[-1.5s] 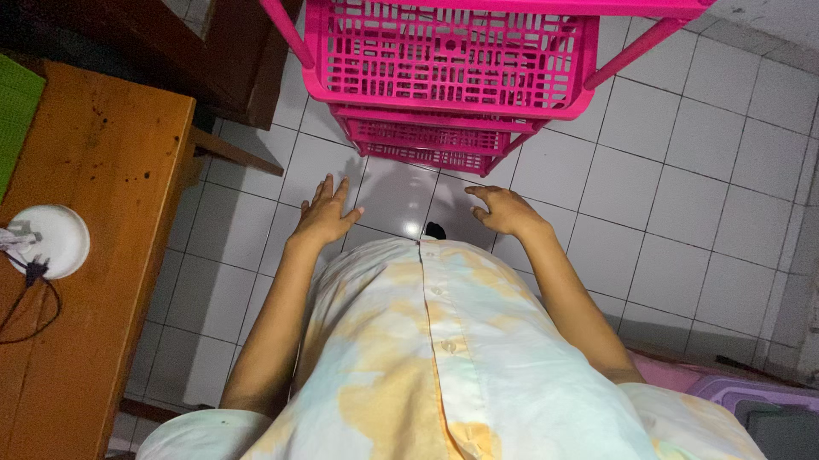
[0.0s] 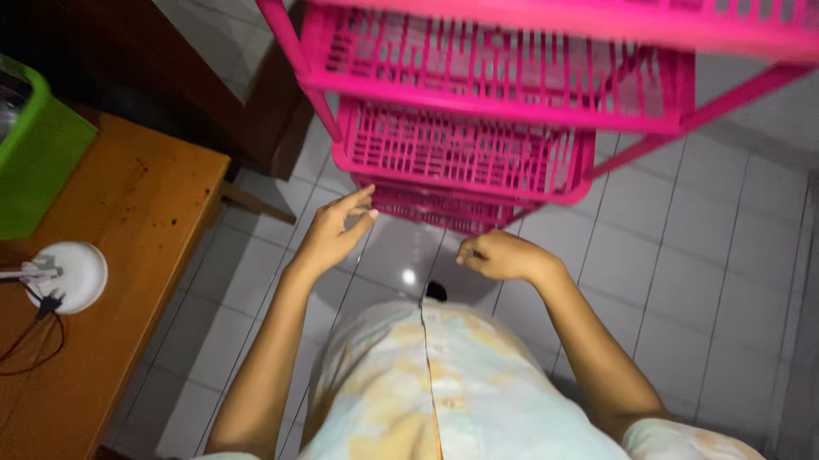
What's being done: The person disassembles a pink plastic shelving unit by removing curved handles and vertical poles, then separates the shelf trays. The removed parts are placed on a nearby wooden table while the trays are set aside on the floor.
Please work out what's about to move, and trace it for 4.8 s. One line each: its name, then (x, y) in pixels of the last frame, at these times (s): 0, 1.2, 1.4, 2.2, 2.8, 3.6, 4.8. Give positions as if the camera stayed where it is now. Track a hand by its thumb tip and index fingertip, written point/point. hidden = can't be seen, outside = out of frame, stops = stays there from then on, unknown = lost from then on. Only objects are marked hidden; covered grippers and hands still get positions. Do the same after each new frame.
curved pink plastic handle: hidden outside outside outside outside outside (325, 185)
left hand: (377, 215)/(373, 183) outside outside outside outside outside outside
right hand: (465, 261)/(459, 261) outside outside outside outside outside (442, 188)/(427, 153)

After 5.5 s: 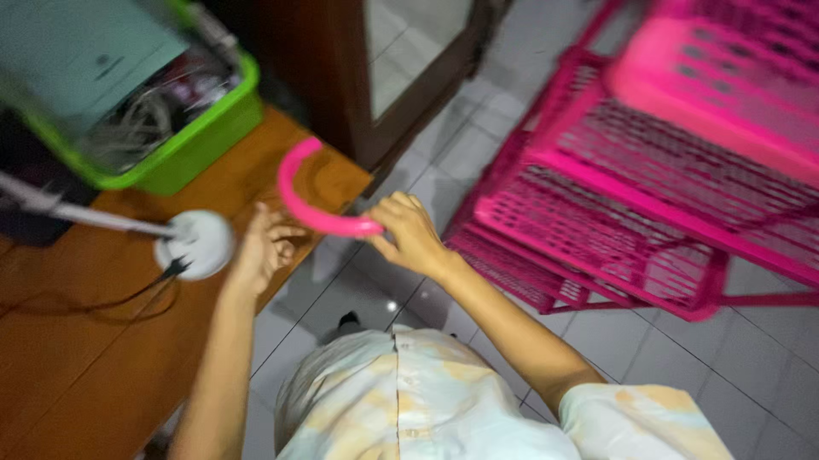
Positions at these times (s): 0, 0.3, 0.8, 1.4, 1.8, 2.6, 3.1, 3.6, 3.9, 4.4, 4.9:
curved pink plastic handle: (293, 204) (278, 193) (268, 194) (256, 177) (268, 186) stops
left hand: (260, 206)/(291, 215) (257, 254)/(265, 251) (268, 268)/(271, 260) (279, 246)/(282, 236) (356, 162)/(355, 138) outside outside outside outside outside outside
right hand: (367, 241)/(364, 222) (322, 225)/(315, 208) (304, 233)/(297, 218) (304, 234)/(291, 209) (383, 167)/(371, 151) outside outside outside outside outside outside

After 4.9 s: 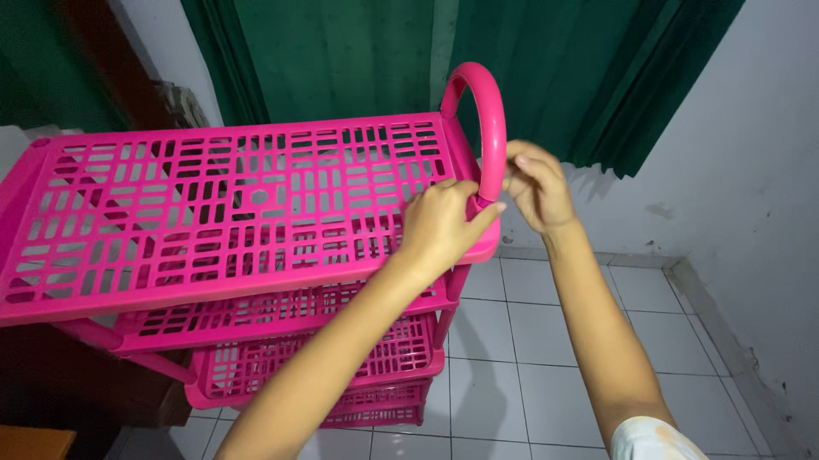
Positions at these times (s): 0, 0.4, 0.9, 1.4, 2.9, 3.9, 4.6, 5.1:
curved pink plastic handle: (486, 92) (481, 97) (465, 94) (361, 73) outside outside outside outside
left hand: (503, 210)/(479, 194) (500, 202)/(480, 192) (491, 191)/(468, 184) (362, 185)/(362, 170) outside outside outside outside
right hand: (517, 155)/(499, 144) (439, 115)/(446, 97) (441, 100)/(446, 105) (454, 90)/(457, 59) outside outside outside outside

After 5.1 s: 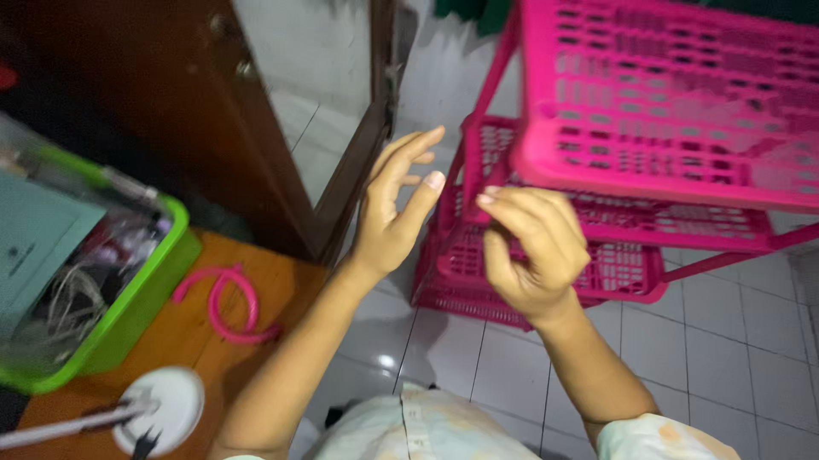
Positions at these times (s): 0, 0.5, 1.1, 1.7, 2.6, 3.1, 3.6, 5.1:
pink perforated shelf tray: (697, 109) (697, 109) outside outside outside (804, 87) (805, 77) outside
left hand: (438, 179)/(436, 132) (534, 128)/(527, 100) (544, 155)/(541, 112) (553, 131)/(541, 112) (569, 58)/(572, 24) (575, 16)/(580, 0) (582, 25)/(589, 4) (669, 143)/(654, 112)
right hand: (497, 215)/(487, 192) (554, 170)/(563, 118) (597, 186)/(591, 120) (583, 163)/(588, 100) (623, 12)/outside (571, 5)/outside (574, 5)/(576, 0) (776, 202)/(740, 144)

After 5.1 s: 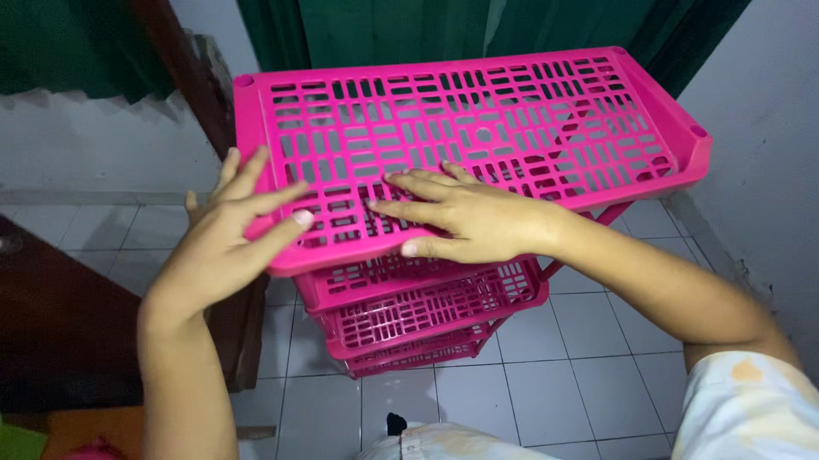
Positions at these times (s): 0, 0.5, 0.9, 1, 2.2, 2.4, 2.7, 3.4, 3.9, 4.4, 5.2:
pink perforated shelf tray: (484, 137) (495, 134) (510, 131) (521, 129) (624, 126) (646, 130) (641, 122) (649, 114) (600, 109) (601, 104) (540, 129)
left hand: (307, 226)/(305, 193) (366, 216)/(329, 192) (504, 228)/(477, 186) (560, 242)/(536, 181) (731, 182)/(730, 165) (733, 182)/(737, 161) (719, 182)/(734, 155) (752, 116)/(703, 95) (667, 84)/(634, 74) (652, 93)/(641, 55) (686, 162)/(678, 143)
right hand: (409, 256)/(372, 207) (452, 250)/(428, 201) (555, 228)/(535, 185) (596, 226)/(576, 187) (686, 160)/(669, 133) (688, 157)/(672, 135) (687, 158)/(668, 141) (646, 103)/(656, 51) (602, 70)/(589, 56) (614, 67)/(606, 54) (619, 47)/(593, 64)

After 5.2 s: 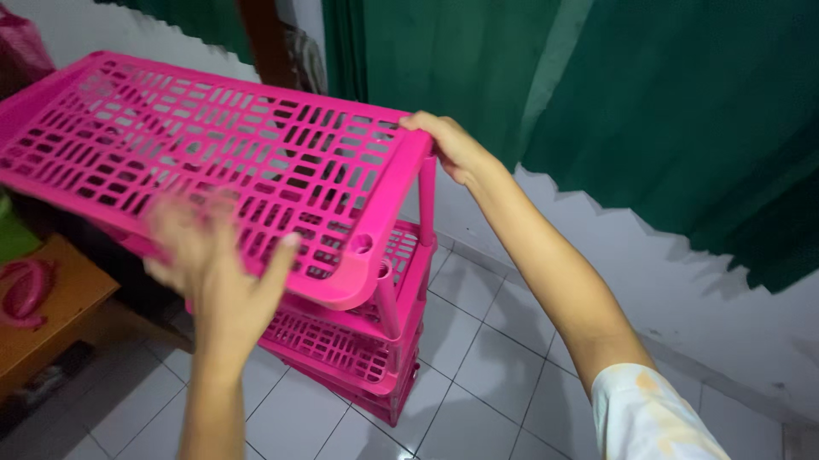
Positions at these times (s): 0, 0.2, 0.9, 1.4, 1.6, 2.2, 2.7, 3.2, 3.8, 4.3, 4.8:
pink perforated shelf tray: (195, 151) (168, 153) outside outside outside outside outside outside outside outside outside
left hand: (293, 241)/(228, 201) (226, 256)/(221, 217) outside outside outside outside outside outside outside outside outside
right hand: (405, 118)/(397, 131) (404, 105)/(392, 120) (228, 161)/(230, 160) outside/(42, 321) outside outside outside outside outside outside outside

